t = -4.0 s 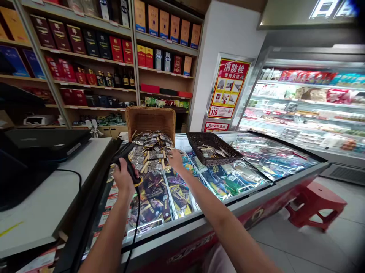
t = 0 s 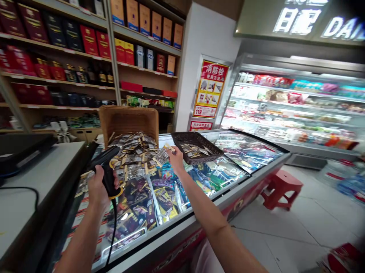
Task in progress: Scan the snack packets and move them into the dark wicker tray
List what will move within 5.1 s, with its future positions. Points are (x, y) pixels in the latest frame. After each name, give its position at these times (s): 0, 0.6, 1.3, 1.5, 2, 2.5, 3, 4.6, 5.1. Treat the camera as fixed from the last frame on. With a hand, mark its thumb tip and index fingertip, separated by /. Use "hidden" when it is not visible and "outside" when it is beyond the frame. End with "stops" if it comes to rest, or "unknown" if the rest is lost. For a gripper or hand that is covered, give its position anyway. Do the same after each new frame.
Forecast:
black handheld barcode scanner: (106, 164) (143, 170) (144, 170) (137, 167) (111, 168) (79, 169) (117, 163) (59, 169) (50, 172)
small gold-edged snack packet: (163, 155) (174, 153) (174, 151) (187, 142) hidden hidden hidden hidden hidden
small gold-edged snack packet: hidden hidden hidden hidden hidden (125, 173) (166, 152) hidden hidden
left hand: (103, 163)/(114, 169) (142, 175)/(141, 183) (143, 173)/(142, 182) (136, 170)/(137, 175) unknown
right hand: (168, 149)/(169, 150) (180, 148)/(180, 150) (182, 147)/(181, 149) (188, 146)/(190, 147) (133, 176)/(137, 172) (125, 179)/(129, 173) (170, 151)/(172, 153) (159, 150)/(160, 149) (87, 185)/(96, 180)

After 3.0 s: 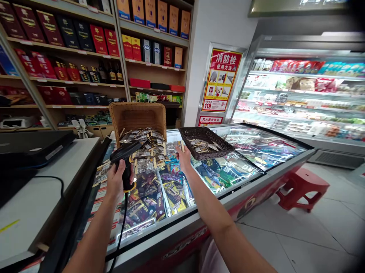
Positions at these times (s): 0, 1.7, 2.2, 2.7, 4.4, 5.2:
black handheld barcode scanner: (125, 159) (75, 164) (67, 166) hidden (90, 162) (80, 165)
small gold-edged snack packet: hidden hidden (104, 171) (157, 148) (196, 140) hidden
left hand: (125, 159)/(129, 163) (81, 159)/(81, 171) (70, 161)/(76, 172) unknown
right hand: (176, 147)/(179, 149) (165, 145)/(166, 145) (100, 178)/(108, 174) (153, 150)/(158, 147) (199, 139)/(201, 137) (118, 167)/(128, 155)

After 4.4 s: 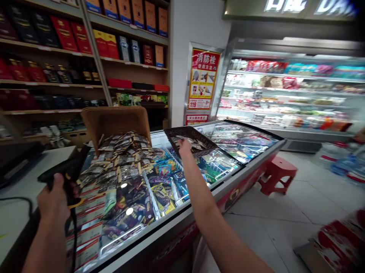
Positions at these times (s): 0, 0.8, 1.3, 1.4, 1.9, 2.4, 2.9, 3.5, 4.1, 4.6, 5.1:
black handheld barcode scanner: (62, 177) (47, 183) (77, 174) (87, 172) (108, 174) (111, 174) (59, 178) (41, 185) (60, 177) (110, 176) (115, 177)
small gold-edged snack packet: hidden (97, 174) (139, 154) (142, 155) (151, 155) (151, 155) (171, 142) hidden hidden hidden hidden
small gold-edged snack packet: hidden hidden hidden hidden hidden hidden hidden hidden (118, 161) (150, 158) (155, 156)
left hand: (65, 170)/(65, 182) (48, 177)/(56, 188) (79, 173)/(81, 181) (89, 173)/(89, 182) (107, 178)/(106, 185) (111, 179)/(108, 186) (61, 171)/(65, 181) (38, 180)/(51, 190) (57, 173)/(65, 182) (109, 179)/(107, 186) (113, 180)/(112, 188)
right hand: (183, 140)/(185, 138) (99, 177)/(110, 164) (138, 155)/(143, 156) (145, 152)/(149, 155) (158, 149)/(158, 152) (157, 148)/(157, 152) (175, 142)/(175, 143) (99, 178)/(91, 176) (122, 166)/(123, 158) (156, 151)/(156, 153) (162, 149)/(161, 152)

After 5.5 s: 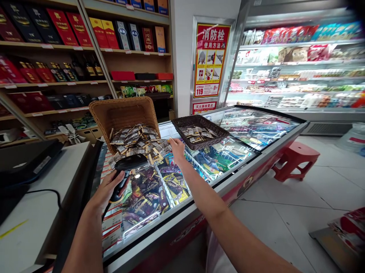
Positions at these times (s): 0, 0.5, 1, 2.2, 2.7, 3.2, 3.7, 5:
black handheld barcode scanner: (129, 169) (83, 170) (66, 180) (126, 166) (126, 167) (120, 166) (68, 174) (122, 163)
small gold-edged snack packet: (163, 146) (178, 132) hidden hidden hidden hidden hidden hidden
small gold-edged snack packet: hidden hidden hidden (161, 145) (162, 145) (161, 144) (196, 125) hidden
left hand: (129, 175)/(126, 179) (82, 160)/(93, 170) (61, 174)/(74, 180) (127, 170)/(125, 178) (127, 170)/(126, 178) (125, 170)/(120, 174) (64, 170)/(74, 177) (122, 166)/(122, 174)
right hand: (171, 139)/(170, 142) (184, 132)/(186, 131) (135, 148)/(140, 151) (169, 138)/(170, 142) (168, 137)/(170, 142) (167, 138)/(169, 141) (194, 127)/(196, 124) (169, 139)/(171, 141)

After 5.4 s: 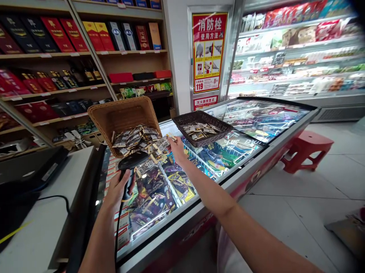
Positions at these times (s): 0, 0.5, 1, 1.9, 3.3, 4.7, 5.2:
black handheld barcode scanner: (131, 168) (124, 166) (85, 175) (75, 179) (132, 168) (81, 177) (85, 176)
small gold-edged snack packet: hidden hidden hidden (131, 160) (163, 146) hidden hidden
left hand: (132, 171)/(131, 178) (129, 172)/(125, 178) (84, 170)/(89, 179) (69, 177)/(84, 183) (136, 174)/(133, 180) (76, 173)/(89, 180) (81, 172)/(93, 179)
right hand: (168, 138)/(170, 140) (169, 136)/(171, 138) (183, 133)/(185, 130) (134, 155)/(136, 161) (172, 140)/(175, 146) (137, 166)/(143, 164) (128, 177)/(132, 164)

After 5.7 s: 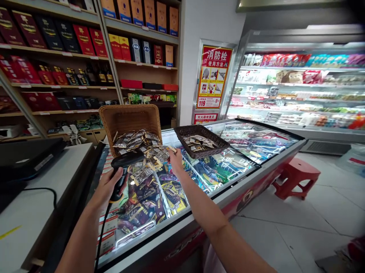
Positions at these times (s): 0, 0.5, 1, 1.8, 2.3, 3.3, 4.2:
black handheld barcode scanner: (125, 165) (133, 168) (135, 169) (113, 167) (97, 165) (98, 165) (130, 168)
small gold-edged snack packet: (148, 161) (163, 153) (164, 153) hidden hidden hidden hidden
left hand: (124, 168)/(123, 176) (133, 171)/(130, 180) (135, 172)/(131, 183) unknown

